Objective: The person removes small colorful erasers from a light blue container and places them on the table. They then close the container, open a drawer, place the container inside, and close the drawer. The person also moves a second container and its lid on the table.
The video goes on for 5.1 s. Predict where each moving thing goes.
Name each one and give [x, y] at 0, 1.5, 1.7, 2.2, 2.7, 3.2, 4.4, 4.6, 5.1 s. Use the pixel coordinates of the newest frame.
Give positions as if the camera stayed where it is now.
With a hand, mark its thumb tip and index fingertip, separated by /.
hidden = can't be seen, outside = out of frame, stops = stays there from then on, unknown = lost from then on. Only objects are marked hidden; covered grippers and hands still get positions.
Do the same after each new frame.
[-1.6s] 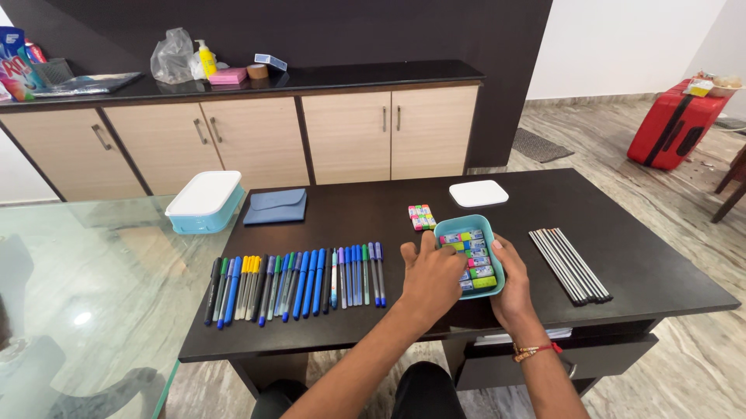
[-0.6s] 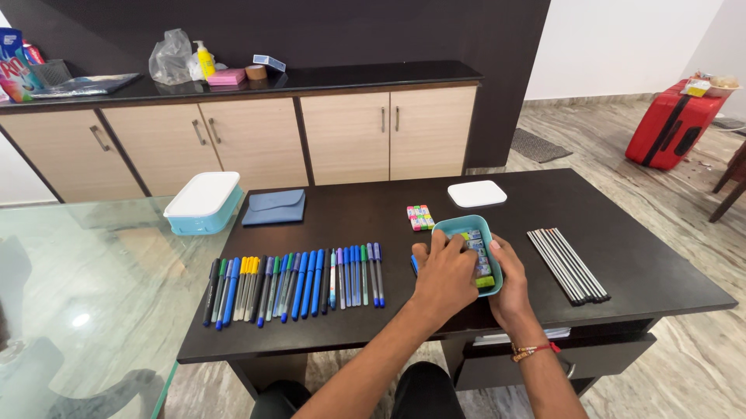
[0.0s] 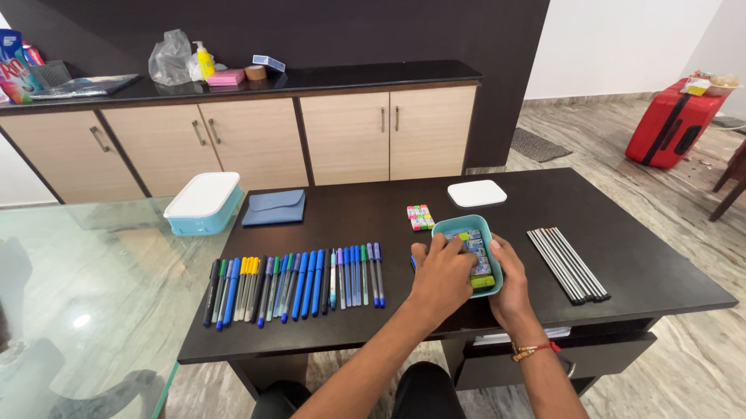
pink eraser: [411, 212] [411, 212] [411, 212] [411, 212] [414, 208] [400, 197] [431, 240] [464, 253] hidden
left hand: [461, 277]/[472, 267] [405, 251]/[403, 232] [402, 226]/[403, 215] [403, 207]/[411, 189] [409, 208]/[409, 191] [403, 202]/[395, 190] [431, 250]/[437, 239] [466, 257]/[469, 246] [475, 257]/[477, 249]

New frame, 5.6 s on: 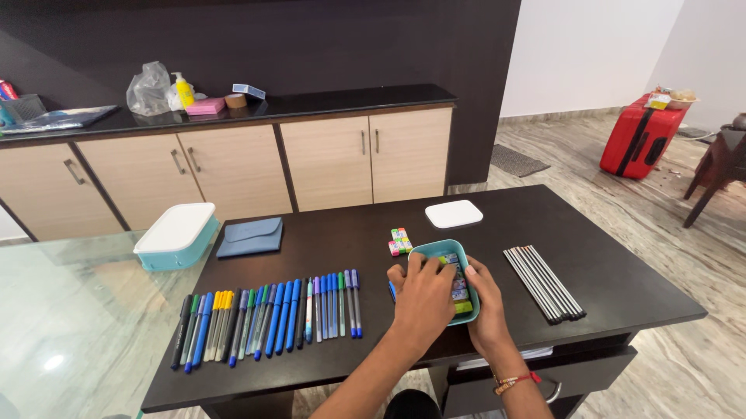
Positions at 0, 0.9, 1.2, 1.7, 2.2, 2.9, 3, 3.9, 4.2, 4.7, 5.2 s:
pink eraser: [394, 248] [394, 248] [394, 248] [394, 248] [394, 248] [393, 246] [392, 246] [376, 248] [366, 264] [375, 272] [395, 266]
left hand: [442, 290]/[452, 271] [438, 299]/[453, 282] [429, 294]/[453, 271] [374, 290]/[376, 268] [365, 273]/[356, 252] [395, 249]/[388, 229] [396, 252]/[390, 231] [381, 257]/[376, 232] [375, 270]/[368, 255] [382, 276]/[380, 260] [398, 272]/[403, 263]

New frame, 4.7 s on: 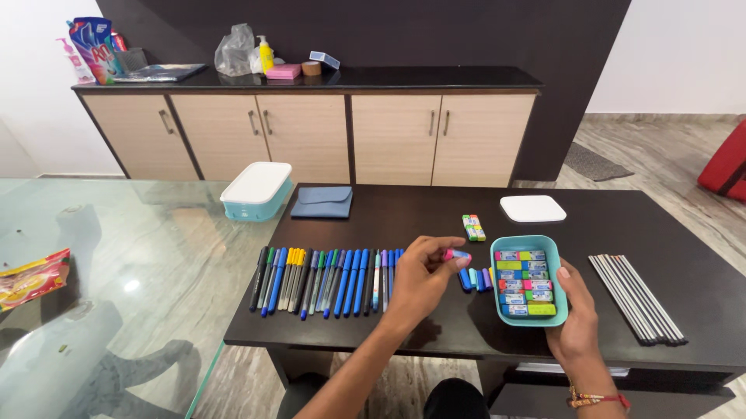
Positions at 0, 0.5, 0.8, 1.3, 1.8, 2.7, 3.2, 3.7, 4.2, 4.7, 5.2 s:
pink eraser: [456, 255] [479, 252] [508, 265] hidden hidden hidden [512, 288] [514, 286] [513, 285] [513, 285] [520, 283]
left hand: [465, 259]/[463, 243] [484, 258]/[490, 250] [510, 271]/[510, 259] [504, 286]/[519, 275] [504, 294]/[514, 288] [516, 285]/[525, 277] [465, 277]/[469, 257] [459, 287]/[453, 258] [465, 291]/[454, 263] [466, 294]/[455, 267] [468, 295]/[460, 269]

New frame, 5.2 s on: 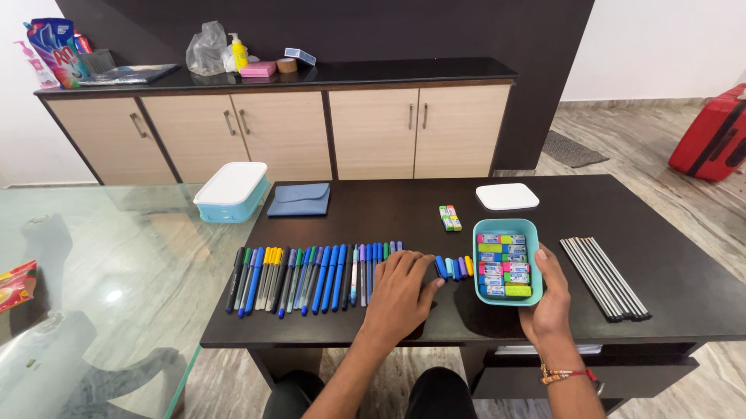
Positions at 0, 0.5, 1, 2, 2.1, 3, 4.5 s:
green eraser: [444, 212] [444, 212] [444, 212] [442, 210] [441, 209] [436, 200] [411, 253]
left hand: [440, 283]/[431, 259] [441, 235]/[436, 220] [433, 217]/[435, 206] [441, 212]/[437, 205] [440, 212]/[435, 205] [434, 206]/[428, 192] [414, 262]/[417, 240]

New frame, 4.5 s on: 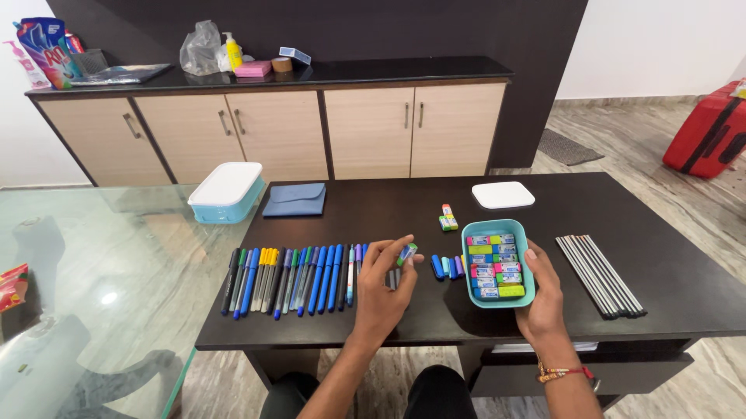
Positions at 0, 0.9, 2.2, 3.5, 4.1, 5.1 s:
green eraser: [406, 254] [496, 250] hidden hidden hidden hidden
green eraser: [445, 223] [445, 223] [445, 223] [444, 223] [434, 213] [483, 251]
left hand: [410, 262]/[413, 239] [497, 257]/[500, 240] [490, 272]/[506, 249] [450, 234]/[444, 203] [439, 220]/[430, 197] [490, 260]/[487, 246]

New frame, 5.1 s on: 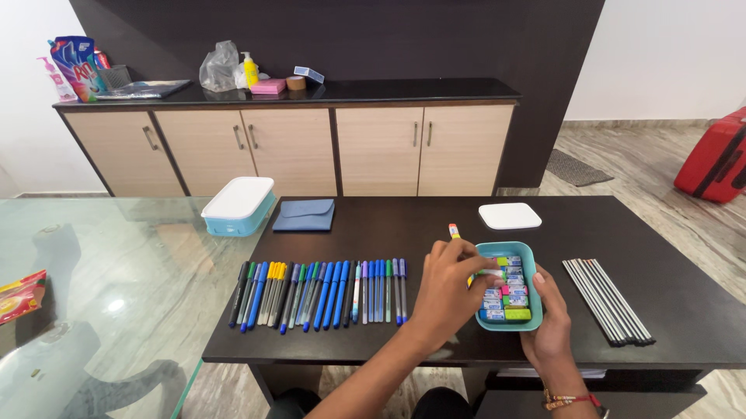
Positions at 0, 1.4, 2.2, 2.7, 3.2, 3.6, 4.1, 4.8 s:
orange eraser: [453, 230] [453, 230] [453, 230] [448, 231] [443, 231] [440, 231] [435, 235] [494, 265]
left hand: [497, 282]/[495, 268] [476, 292]/[487, 287] [440, 240]/[438, 224] [443, 242]/[469, 222] [440, 239]/[449, 232] [440, 234]/[439, 230] [438, 236]/[439, 228] [499, 271]/[496, 260]

